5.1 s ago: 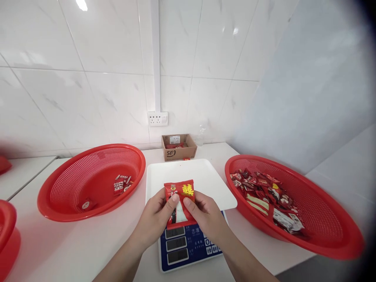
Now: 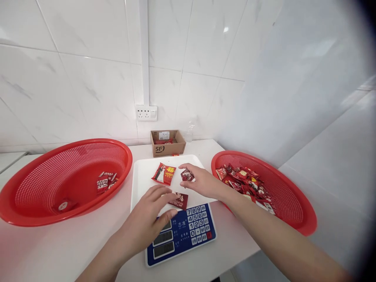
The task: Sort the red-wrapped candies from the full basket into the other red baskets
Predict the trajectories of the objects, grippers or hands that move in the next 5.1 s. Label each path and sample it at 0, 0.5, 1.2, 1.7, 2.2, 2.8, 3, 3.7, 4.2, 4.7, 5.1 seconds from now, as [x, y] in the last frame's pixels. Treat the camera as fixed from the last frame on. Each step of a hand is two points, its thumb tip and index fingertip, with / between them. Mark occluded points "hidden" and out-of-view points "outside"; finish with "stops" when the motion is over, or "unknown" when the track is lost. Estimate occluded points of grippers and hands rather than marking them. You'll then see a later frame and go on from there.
flat maroon candy packet: [179, 201] [175, 199] [170, 197] stops
red and white patterned candy: hidden hidden hidden [236, 174] [201, 175] [180, 186] [181, 186] hidden hidden hidden hidden
maroon candy packet with white lettering: hidden hidden hidden hidden hidden hidden hidden hidden [255, 178] [190, 182] [177, 186]
left hand: [173, 209]/[180, 199] [176, 220]/[183, 201] [173, 214]/[176, 197] [172, 212]/[176, 197] [168, 202]/[171, 194] [162, 196]/[165, 188] [163, 197]/[165, 188] stops
right hand: [182, 183]/[178, 168] [172, 200]/[164, 189] [228, 186]/[227, 182] [234, 173]/[232, 168] [206, 177]/[200, 162] [182, 193]/[179, 181] [181, 193]/[175, 182] [249, 176]/[247, 175] [251, 172]/[250, 170] [188, 175]/[185, 164] [182, 187]/[179, 177]

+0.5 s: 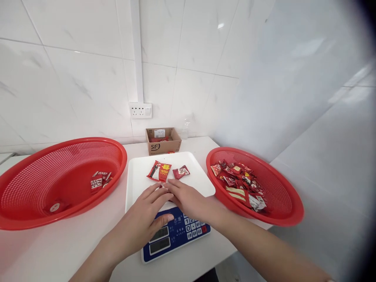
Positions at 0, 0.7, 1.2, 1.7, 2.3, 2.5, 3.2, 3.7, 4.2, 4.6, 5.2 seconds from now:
red and white patterned candy: hidden hidden [230, 169] [196, 171] [176, 183] [176, 183] hidden hidden hidden hidden hidden
maroon candy packet with white lettering: hidden hidden hidden hidden hidden hidden hidden [248, 173] [186, 178] [173, 183] [174, 185]
left hand: [171, 216]/[178, 197] [168, 210]/[171, 194] [167, 208]/[171, 193] [163, 199]/[166, 191] [157, 193]/[160, 185] [158, 194]/[160, 186] [160, 196]/[160, 186] [161, 197]/[160, 188] [161, 198]/[163, 189] [159, 195]/[162, 187] [162, 197]/[163, 189]
right hand: [168, 197]/[160, 186] [223, 181]/[222, 178] [229, 168]/[226, 164] [201, 173]/[194, 158] [178, 190]/[174, 178] [177, 190]/[171, 179] [242, 172]/[241, 171] [244, 168]/[244, 165] [183, 172]/[180, 161] [178, 184]/[174, 174] [228, 172]/[228, 170]

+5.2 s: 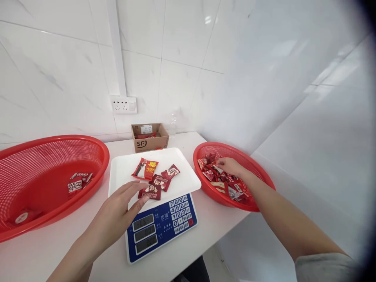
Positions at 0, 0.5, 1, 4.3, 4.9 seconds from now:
smaller red plastic basket: hidden hidden hidden outside [27, 170]
right hand: [213, 166]/[213, 164] [202, 166]/[203, 164] [171, 166]/[162, 166] [192, 198]/[187, 195] [188, 201]/[185, 196]

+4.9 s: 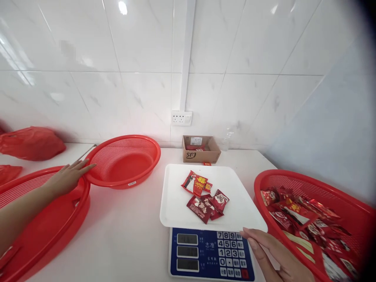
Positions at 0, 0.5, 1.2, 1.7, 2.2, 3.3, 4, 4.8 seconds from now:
flat maroon candy packet: [199, 208] [199, 208] [199, 208] [199, 208] [199, 208] [206, 208] [202, 212] [136, 168]
small maroon candy with white label: [220, 200] [220, 200] [220, 203] [221, 204] [222, 201] [166, 170] [143, 162] [143, 162]
maroon candy packet with white lettering: [210, 206] [210, 206] [208, 206] [171, 169] hidden [140, 175] stops
tiny red and yellow candy: [208, 187] [208, 187] [208, 187] [208, 187] [208, 187] [208, 187] [208, 187] [202, 204]
large red plastic basket: [35, 223] [44, 208] stops
smaller red plastic basket: [123, 161] [131, 166] [130, 160] stops
left hand: [74, 175]/[94, 164] [102, 180]/[112, 178] [205, 217]/[210, 211] [170, 170]/[175, 170] [153, 180]/[153, 175] [162, 179]/[158, 189] [202, 212]/[195, 224] [197, 210]/[194, 209]
right hand: [250, 244]/[244, 235] [238, 236]/[231, 228] [213, 211]/[206, 194] [223, 208]/[214, 192] [226, 205]/[214, 191] [213, 207]/[206, 196] [205, 215]/[200, 206] [207, 199]/[204, 200]

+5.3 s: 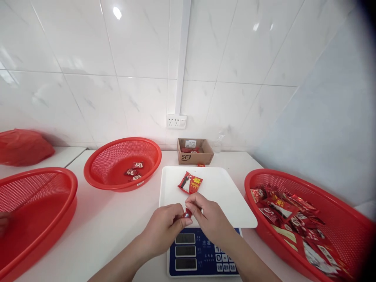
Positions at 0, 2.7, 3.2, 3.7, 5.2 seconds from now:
large red candy packet with couple picture: hidden hidden hidden [278, 183] [187, 203]
right hand: [190, 201]/[187, 205] [283, 199]/[281, 195] [266, 203]/[264, 199] [280, 188]/[282, 193] [192, 203]/[189, 208]

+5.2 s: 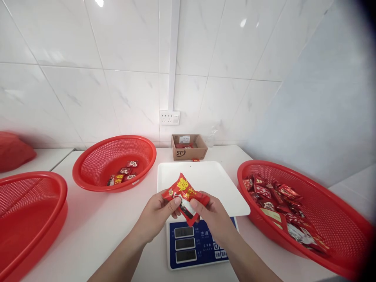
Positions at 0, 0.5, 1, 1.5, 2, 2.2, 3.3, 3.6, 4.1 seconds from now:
large red candy packet with couple picture: [186, 198] [188, 201] [186, 199] [190, 195] [182, 202] [181, 207] [189, 208] [187, 207] [191, 210]
left hand: [181, 196]/[182, 204] [189, 208]/[184, 222] [187, 204]/[188, 218] [183, 202]/[187, 215] [176, 198]/[181, 194] [179, 200]/[181, 200] [191, 209]/[198, 202] [189, 210]/[194, 201] [197, 219]/[201, 204]
right hand: [191, 198]/[188, 203] [194, 196]/[196, 212] [190, 199]/[192, 213] [192, 200]/[189, 213] [187, 210]/[184, 220] [182, 216]/[179, 222] [189, 208]/[177, 210] [189, 208]/[176, 209] [194, 208]/[183, 214]

